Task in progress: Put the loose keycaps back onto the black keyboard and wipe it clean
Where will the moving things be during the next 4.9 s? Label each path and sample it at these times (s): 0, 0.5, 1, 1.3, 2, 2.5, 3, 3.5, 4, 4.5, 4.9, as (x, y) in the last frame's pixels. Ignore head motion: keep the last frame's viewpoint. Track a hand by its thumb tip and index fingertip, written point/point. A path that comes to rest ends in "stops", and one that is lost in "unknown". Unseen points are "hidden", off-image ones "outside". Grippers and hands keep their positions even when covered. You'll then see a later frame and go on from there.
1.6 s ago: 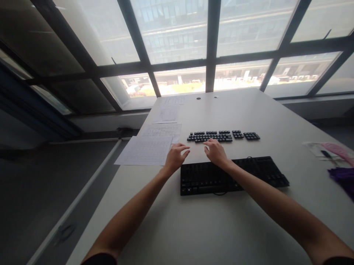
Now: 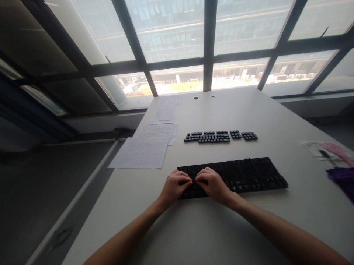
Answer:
small black keycap: hidden hidden hidden hidden hidden hidden hidden hidden (200, 141) (198, 144) (198, 173)
small black keycap: hidden hidden hidden hidden hidden hidden hidden hidden (203, 141) (201, 143) (203, 171)
left hand: (192, 181)/(193, 183) (193, 183)/(193, 184) (193, 182)/(193, 185) (192, 183)/(194, 185) (192, 183)/(194, 186) (193, 184)/(194, 187) (189, 179)/(192, 179) (193, 148)/(195, 146) (199, 142)/(201, 142) (199, 145)/(200, 145) (198, 175)/(199, 174)
right hand: (197, 182)/(195, 183) (197, 182)/(196, 186) (197, 180)/(195, 184) (197, 182)/(196, 186) (197, 184)/(198, 189) (196, 185)/(198, 189) (202, 181)/(195, 183) (208, 150)/(205, 149) (204, 142)/(203, 144) (202, 142)/(202, 144) (205, 171)/(203, 172)

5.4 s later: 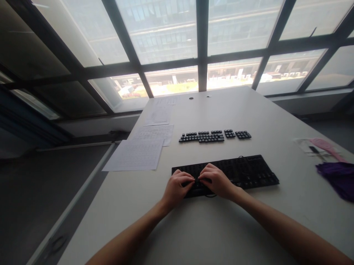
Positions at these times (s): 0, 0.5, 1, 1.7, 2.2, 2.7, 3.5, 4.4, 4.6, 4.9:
small black keycap: hidden hidden hidden hidden hidden (200, 141) (203, 177) stops
small black keycap: hidden hidden hidden hidden hidden (204, 141) (208, 176) (208, 178) stops
left hand: (194, 182)/(196, 182) (195, 182)/(197, 182) (195, 182)/(198, 182) (195, 184)/(197, 186) (195, 151)/(197, 149) (201, 142)/(201, 145) (203, 179)/(205, 179) (204, 181)/(207, 182) stops
right hand: (200, 180)/(198, 182) (200, 180)/(199, 185) (199, 181)/(199, 186) (199, 184)/(199, 185) (208, 148)/(205, 147) (204, 142)/(204, 144) (209, 179)/(208, 180) (208, 179)/(208, 183) stops

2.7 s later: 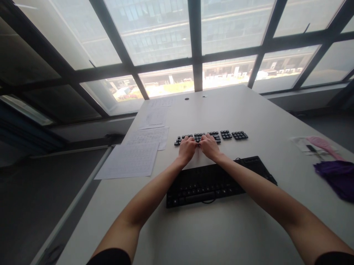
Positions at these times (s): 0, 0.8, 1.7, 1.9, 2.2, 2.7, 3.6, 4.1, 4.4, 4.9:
small black keycap: (196, 144) (199, 182) (200, 185) (201, 184) (201, 184) (200, 185) hidden hidden hidden hidden
small black keycap: (200, 144) (204, 181) (204, 184) (204, 183) (204, 184) (204, 184) hidden hidden hidden hidden
small black keycap: hidden hidden hidden hidden hidden hidden (202, 144) (202, 146) (206, 163) (209, 181)
small black keycap: hidden hidden hidden hidden hidden hidden (206, 144) (205, 146) (210, 159) (214, 180)
left hand: (197, 144)/(198, 147) (199, 185)/(201, 185) (201, 186)/(203, 188) (201, 186)/(203, 187) (201, 185)/(203, 187) (201, 187)/(203, 191) (201, 145)/(203, 143) (202, 145)/(204, 146) (206, 163)/(207, 164) (209, 184)/(211, 185)
right hand: (200, 144)/(200, 147) (205, 184)/(204, 186) (205, 184)/(204, 189) (205, 185)/(204, 189) (206, 185)/(203, 189) (206, 187)/(206, 191) (209, 144)/(207, 144) (206, 145)/(205, 149) (211, 160)/(210, 161) (215, 182)/(214, 184)

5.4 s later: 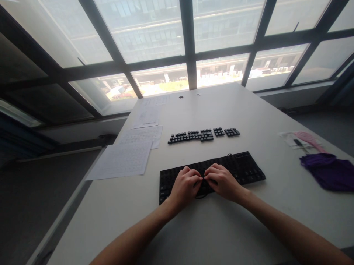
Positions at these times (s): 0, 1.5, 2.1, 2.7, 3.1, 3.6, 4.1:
small black keycap: hidden (201, 141) (209, 169) (210, 176) (210, 175) (210, 176) hidden
small black keycap: hidden (204, 141) (214, 166) (214, 175) (213, 175) (213, 176) hidden
left hand: (202, 181)/(204, 183) (201, 141)/(203, 142) (210, 169)/(210, 170) (210, 177)/(212, 178) (210, 177)/(210, 181) (212, 180)/(211, 183) (210, 178)/(214, 175)
right hand: (207, 179)/(206, 183) (205, 140)/(205, 143) (215, 166)/(213, 168) (215, 175)/(215, 179) (215, 175)/(214, 180) (215, 178)/(216, 182) (213, 143)/(210, 141)

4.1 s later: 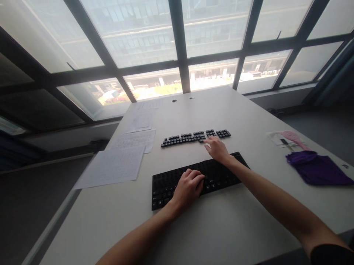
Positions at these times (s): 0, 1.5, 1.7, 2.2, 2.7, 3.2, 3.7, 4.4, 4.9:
black keyboard: (205, 179) (205, 179) (205, 179) (205, 179) (205, 179) (197, 180) stops
wide black keycap: (202, 141) (213, 175) (215, 175) (214, 175) hidden hidden hidden hidden hidden
left hand: (203, 181)/(207, 177) (205, 182)/(209, 175) (210, 186)/(215, 176) (209, 186)/(214, 176) (208, 184)/(212, 174) (199, 185)/(205, 177) (204, 170)/(206, 168) (215, 147)/(217, 144) (222, 137)/(222, 139)
right hand: (205, 146)/(203, 144) (216, 176)/(212, 180) (216, 176)/(212, 180) (218, 176)/(211, 178) (224, 173)/(215, 174) (245, 161)/(237, 161) (238, 152)/(231, 152) (233, 140)/(228, 138) (224, 137)/(222, 139)

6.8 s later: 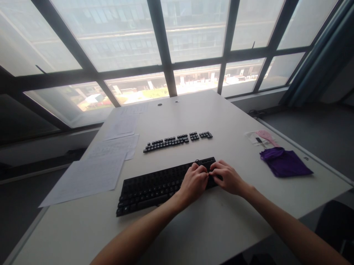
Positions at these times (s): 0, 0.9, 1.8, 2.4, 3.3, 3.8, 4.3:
small black keycap: hidden (207, 136) (209, 135) (215, 169) (216, 170) (215, 170) hidden
long black keycap: hidden (211, 136) (216, 142) (219, 153) (219, 163) (219, 169) (219, 169)
left hand: (209, 176)/(209, 180) (209, 138)/(210, 137) (210, 137)/(211, 137) (213, 171)/(216, 170) (216, 176)/(217, 172) (215, 177)/(218, 171) (214, 178)/(216, 173)
right hand: (214, 176)/(211, 178) (212, 138)/(210, 135) (217, 143)/(214, 142) (221, 156)/(219, 154) (222, 166)/(219, 163) (220, 170)/(217, 168) (220, 171)/(217, 171)

